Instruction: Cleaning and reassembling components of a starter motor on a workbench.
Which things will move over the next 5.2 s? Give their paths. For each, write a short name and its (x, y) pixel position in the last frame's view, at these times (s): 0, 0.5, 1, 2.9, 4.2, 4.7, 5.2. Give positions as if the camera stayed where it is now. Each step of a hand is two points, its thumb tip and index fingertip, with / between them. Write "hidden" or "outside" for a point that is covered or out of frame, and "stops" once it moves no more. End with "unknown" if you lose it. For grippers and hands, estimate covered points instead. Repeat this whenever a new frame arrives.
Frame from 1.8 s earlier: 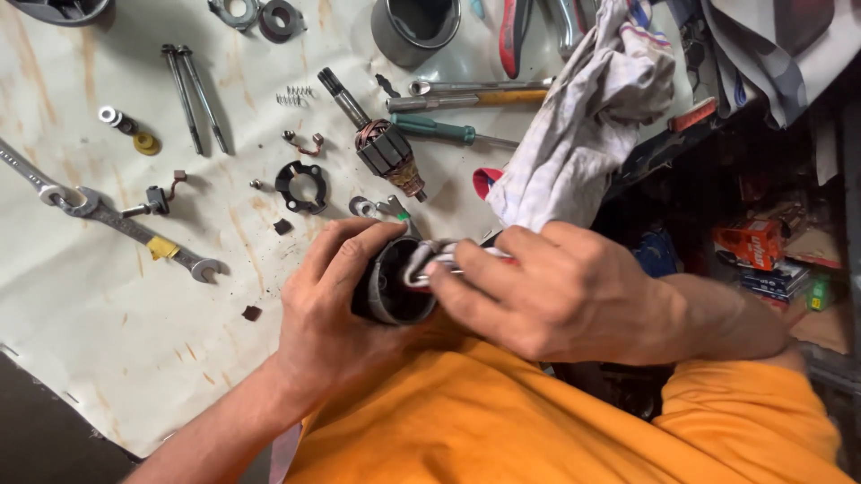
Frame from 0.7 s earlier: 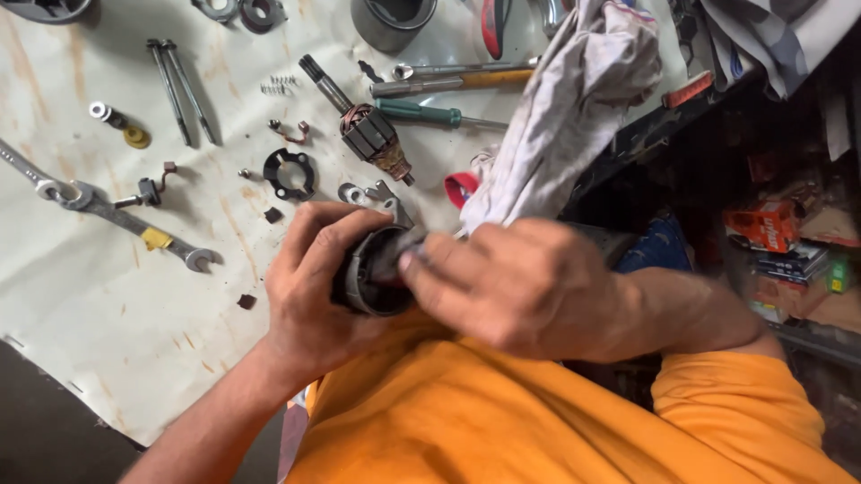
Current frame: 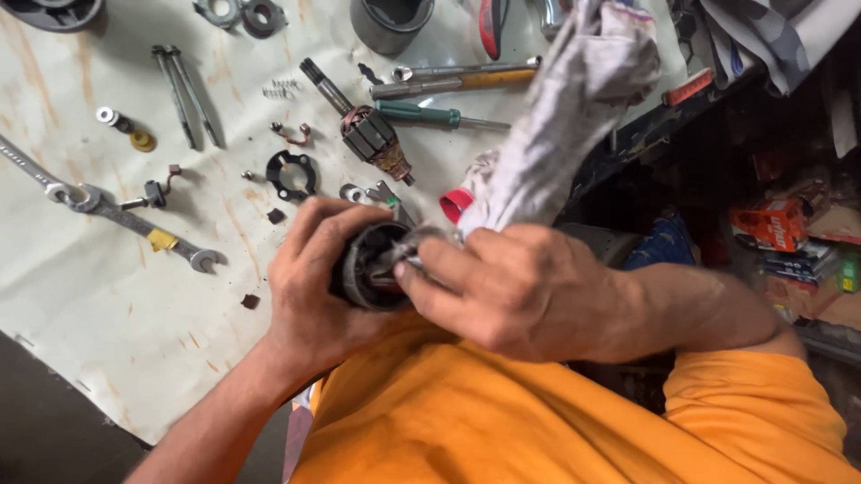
round metal motor end cap: (377, 268) (385, 268) (394, 261) (395, 314) (408, 306) (407, 310) (406, 302)
stained white rag with red trim: (562, 121) (569, 123) (565, 126) (631, 61) stops
small red-handled screwdriver: hidden hidden hidden hidden (436, 305) (453, 288) (452, 292)
left hand: (417, 280)/(382, 208) (414, 282)/(388, 213) (414, 279)/(394, 215) (414, 355)/(428, 263) (429, 337)/(426, 255) (429, 342)/(428, 259) (429, 335)/(424, 257)

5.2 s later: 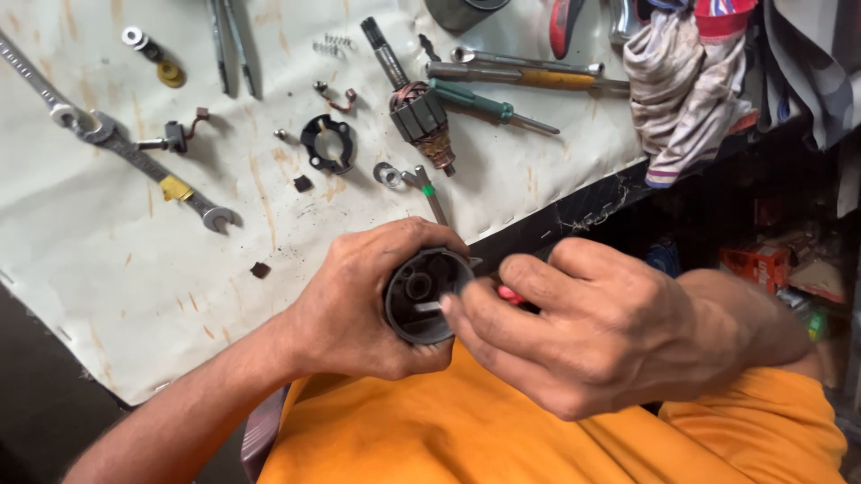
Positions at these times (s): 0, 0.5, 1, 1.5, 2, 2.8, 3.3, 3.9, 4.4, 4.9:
round metal motor end cap: (428, 296) (427, 291) (425, 295) (424, 300) (429, 293) (425, 279) (425, 283) stops
small red-handled screwdriver: (490, 296) (496, 295) (498, 278) (495, 280) (495, 289) (478, 249) (480, 258) (479, 253) stops
left hand: (445, 333)/(456, 251) (448, 324)/(456, 247) (444, 326)/(458, 250) (443, 333)/(459, 254) (448, 326)/(459, 247) (456, 287)/(425, 222) (455, 287)/(428, 227) (458, 293)/(429, 228) stops
right hand: (475, 324)/(457, 295) (476, 320)/(464, 294) (487, 312)/(463, 287) (483, 307)/(463, 288) (488, 313)/(465, 284) (501, 276)/(480, 243) (514, 287)/(480, 248) (509, 289)/(477, 250) (507, 288)/(474, 249) (499, 278)/(476, 246)

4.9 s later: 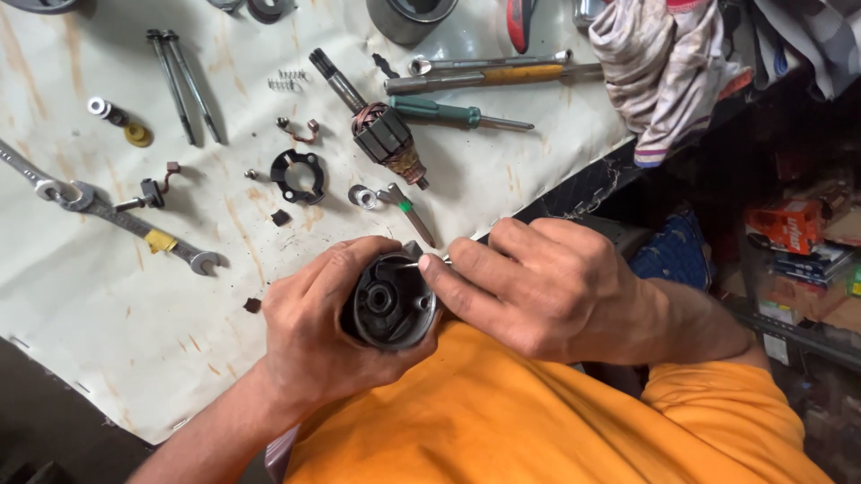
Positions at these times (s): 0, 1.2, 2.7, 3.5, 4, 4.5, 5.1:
round metal motor end cap: (393, 301) (389, 343) (270, 439) (285, 421) (316, 370) (308, 372) (295, 378)
small red-handled screwdriver: (441, 261) (523, 174) (536, 129) stops
small dark square insulator piece: (280, 216) (280, 216) (280, 216) (371, 287) (345, 324) hidden hidden
left hand: (430, 307)/(393, 246) (427, 409)/(419, 253) (326, 431)/(176, 426) (334, 409)/(212, 405) (335, 380)/(274, 356) (330, 382)/(277, 346) (317, 394)/(277, 346)
right hand: (465, 286)/(437, 257) (526, 170)/(527, 146) (294, 258)/(273, 248) (367, 301)/(363, 308) (338, 349)/(329, 342) (324, 348)/(308, 343) (318, 347)/(300, 338)

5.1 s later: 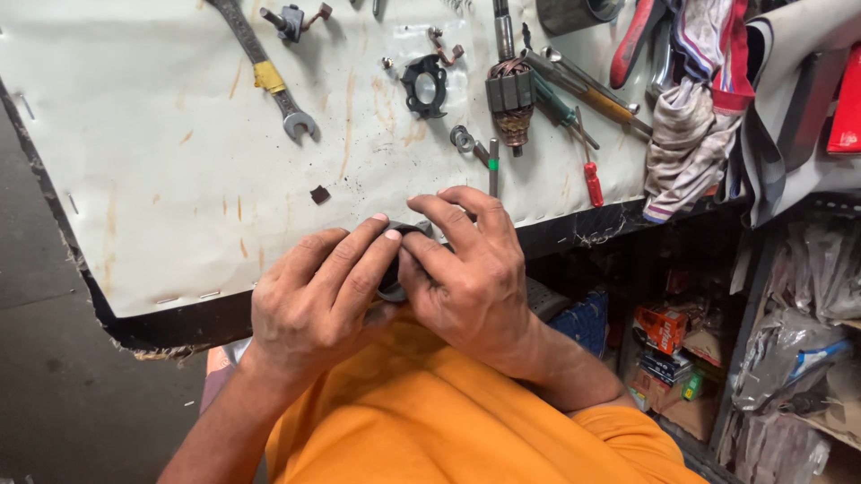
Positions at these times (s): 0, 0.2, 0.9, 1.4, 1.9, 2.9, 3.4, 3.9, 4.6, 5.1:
round metal motor end cap: (394, 265) (397, 264) (397, 263) (404, 262) (402, 260) (406, 265) (411, 278) (411, 274) stops
small dark square insulator piece: (319, 195) (319, 195) (319, 195) (319, 195) (319, 195) (319, 195) (319, 195) (359, 177) hidden hidden
left hand: (411, 287)/(389, 229) (412, 284)/(390, 227) (414, 288)/(389, 225) (407, 287)/(385, 228) (408, 285)/(385, 221) (410, 290)/(389, 228) (404, 301)/(390, 256) (412, 296)/(388, 249) (418, 292)/(389, 243) (415, 292)/(390, 242)
right hand: (409, 250)/(408, 232) (406, 253)/(408, 236) (406, 253)/(413, 240) (454, 172)/(460, 156) (424, 272)/(414, 244) (419, 288)/(424, 245) (370, 198)/(361, 175) (368, 204)/(362, 185) (417, 276)/(418, 263) (414, 280)/(416, 256)

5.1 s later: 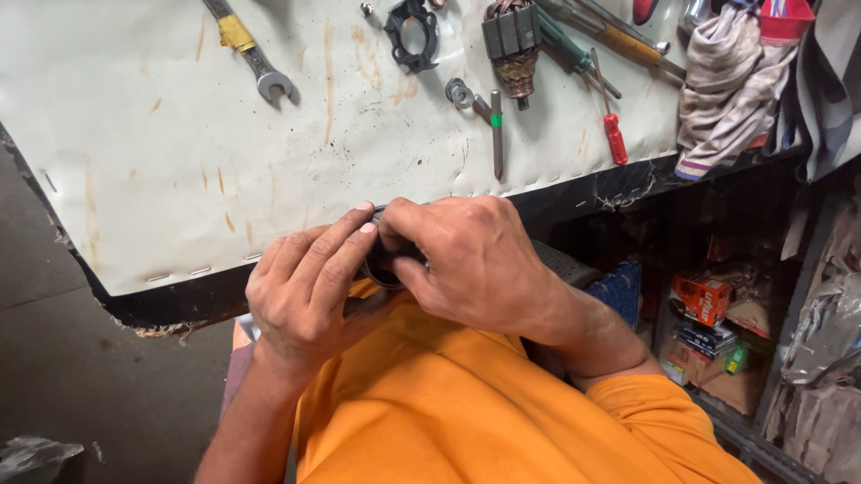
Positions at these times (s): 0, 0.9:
right hand: (394, 258)/(393, 233) (472, 222)/(463, 210)

